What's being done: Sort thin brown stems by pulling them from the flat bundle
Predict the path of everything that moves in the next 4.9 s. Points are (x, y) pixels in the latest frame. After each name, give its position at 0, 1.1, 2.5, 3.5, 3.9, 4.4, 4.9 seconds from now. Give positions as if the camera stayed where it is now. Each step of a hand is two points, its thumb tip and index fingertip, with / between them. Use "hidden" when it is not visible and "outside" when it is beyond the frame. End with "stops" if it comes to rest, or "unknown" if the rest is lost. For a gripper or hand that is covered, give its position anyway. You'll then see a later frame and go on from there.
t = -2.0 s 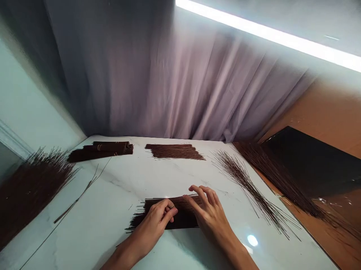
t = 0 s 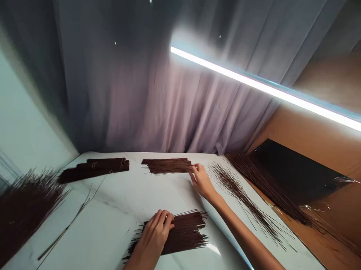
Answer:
thin brown stem: hidden (174, 202) (163, 199) (177, 215) (176, 216) (175, 217) (173, 213)
thin brown stem: hidden hidden (159, 200) (167, 205) (171, 211) (164, 206) (162, 203)
left hand: (167, 220)/(173, 222) (157, 218)/(171, 210) (163, 201)/(163, 209) (176, 216)/(174, 231) (182, 230)/(179, 244) (175, 220)/(175, 234) (171, 211)/(173, 222)
right hand: (190, 173)/(190, 168) (182, 165)/(183, 159) (183, 214)/(179, 218) (190, 222)/(182, 224) (186, 212)/(185, 221) (181, 217)/(180, 225) (187, 229)/(183, 234)

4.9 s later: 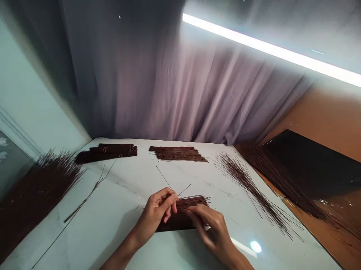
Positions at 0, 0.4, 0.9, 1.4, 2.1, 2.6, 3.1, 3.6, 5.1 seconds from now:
thin brown stem: (179, 195) (180, 195) (182, 196) (183, 197) (182, 197) (184, 199) (186, 198) (185, 196) (174, 188)
thin brown stem: (168, 185) (177, 193) (168, 188) (168, 188) (164, 189) (166, 192) (167, 192) hidden hidden
left hand: (178, 193)/(178, 203) (184, 207)/(181, 220) (178, 195)/(180, 207) (177, 192)/(180, 205) (181, 197)/(179, 204) (183, 202)/(178, 211) (185, 204)/(179, 213) (184, 202)/(178, 210) (174, 191)/(174, 189)
right hand: (193, 210)/(188, 214) (191, 191)/(189, 199) (192, 202)/(191, 211) (192, 204)/(192, 213) (191, 209)/(191, 217) (209, 192)/(203, 192) (215, 190)/(207, 183) (190, 193)/(186, 195) (178, 201)/(174, 210)

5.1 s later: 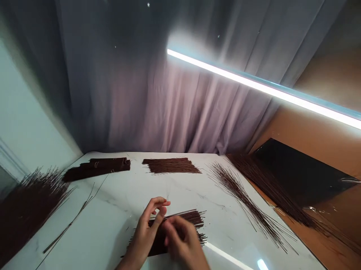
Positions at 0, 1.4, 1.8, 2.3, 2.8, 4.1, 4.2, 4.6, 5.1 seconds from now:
thin brown stem: hidden (176, 206) (168, 196) (164, 197) (164, 201) stops
left hand: (166, 207)/(167, 206) (164, 211)/(169, 215) (159, 205)/(166, 203) (160, 204)/(164, 209) (165, 204)/(167, 208) (162, 201)/(164, 212) stops
right hand: (170, 218)/(167, 229) (181, 168)/(181, 162) (189, 171)/(190, 165) (190, 168)/(189, 167) (184, 209)/(180, 211) (179, 214)/(176, 220) stops

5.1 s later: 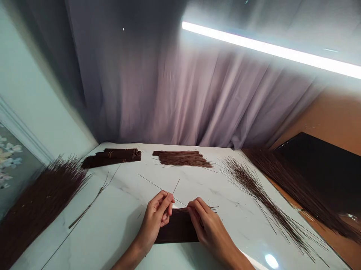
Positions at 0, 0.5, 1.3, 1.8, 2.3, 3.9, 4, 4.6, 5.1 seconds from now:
thin brown stem: (173, 194) (186, 207) (183, 204) (190, 215) (188, 208) hidden hidden (191, 207) (192, 204)
thin brown stem: (165, 191) (175, 195) (168, 193) (177, 202) (174, 198) hidden (187, 198) hidden hidden
left hand: (173, 194)/(174, 204) (185, 206)/(181, 221) (181, 204)/(180, 217) (188, 216)/(188, 233) (185, 210)/(185, 225) (202, 231)/(197, 236) (202, 232)/(194, 236) (192, 217)/(187, 227) (189, 216)/(185, 226)
right hand: (191, 209)/(187, 214) (201, 212)/(196, 218) (192, 214)/(198, 231) (196, 212)/(196, 223) (203, 218)/(202, 229) (189, 219)/(176, 209) (191, 215)/(182, 205) (207, 203)/(195, 202) (211, 204)/(208, 184)

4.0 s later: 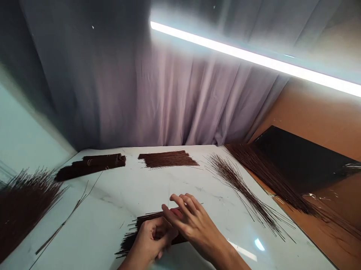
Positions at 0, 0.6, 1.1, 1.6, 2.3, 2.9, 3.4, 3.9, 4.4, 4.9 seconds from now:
thin brown stem: hidden (175, 208) (176, 205) (175, 206) (166, 209) hidden hidden hidden hidden hidden
thin brown stem: (170, 200) hidden hidden hidden (166, 196) (162, 198) (161, 204) (163, 208) (165, 213) (158, 203)
left hand: (184, 233)/(178, 238) (175, 218)/(171, 230) (172, 218)/(169, 229) (172, 217)/(170, 229) (164, 209)/(163, 217) (166, 215)/(166, 223) (170, 222)/(169, 227) (162, 220)/(167, 224) (166, 223)/(167, 230) (167, 216)/(166, 224)
right hand: (173, 216)/(164, 208) (191, 202)/(179, 203) (193, 203)/(191, 183) (195, 198)/(193, 196) (175, 224)/(163, 216) (180, 212)/(174, 216) (186, 227)/(181, 233) (188, 222)/(177, 227) (185, 229)/(187, 241) (181, 230)/(186, 242)

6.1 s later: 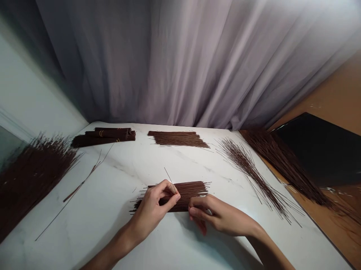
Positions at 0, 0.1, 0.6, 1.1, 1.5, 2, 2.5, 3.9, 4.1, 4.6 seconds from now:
thin brown stem: (171, 181) (174, 187) (170, 183) (166, 176) (166, 174) (162, 178) (163, 178) (170, 180) (171, 180) (163, 174)
left hand: (180, 194)/(178, 198) (179, 195)/(179, 200) (184, 197)/(182, 202) (180, 189)/(177, 193) (179, 187)/(175, 189) (179, 188)/(178, 194) (180, 188)/(178, 194) (182, 196)/(179, 206) (179, 194)/(178, 203) (176, 183)/(175, 193)
right hand: (190, 211)/(197, 226) (189, 215)/(196, 231) (194, 203)/(197, 213) (199, 209)/(197, 219) (195, 204)/(197, 215) (185, 196)/(182, 204) (188, 194)/(186, 200) (188, 190)/(186, 197) (189, 188)/(187, 195) (187, 191)/(184, 193)

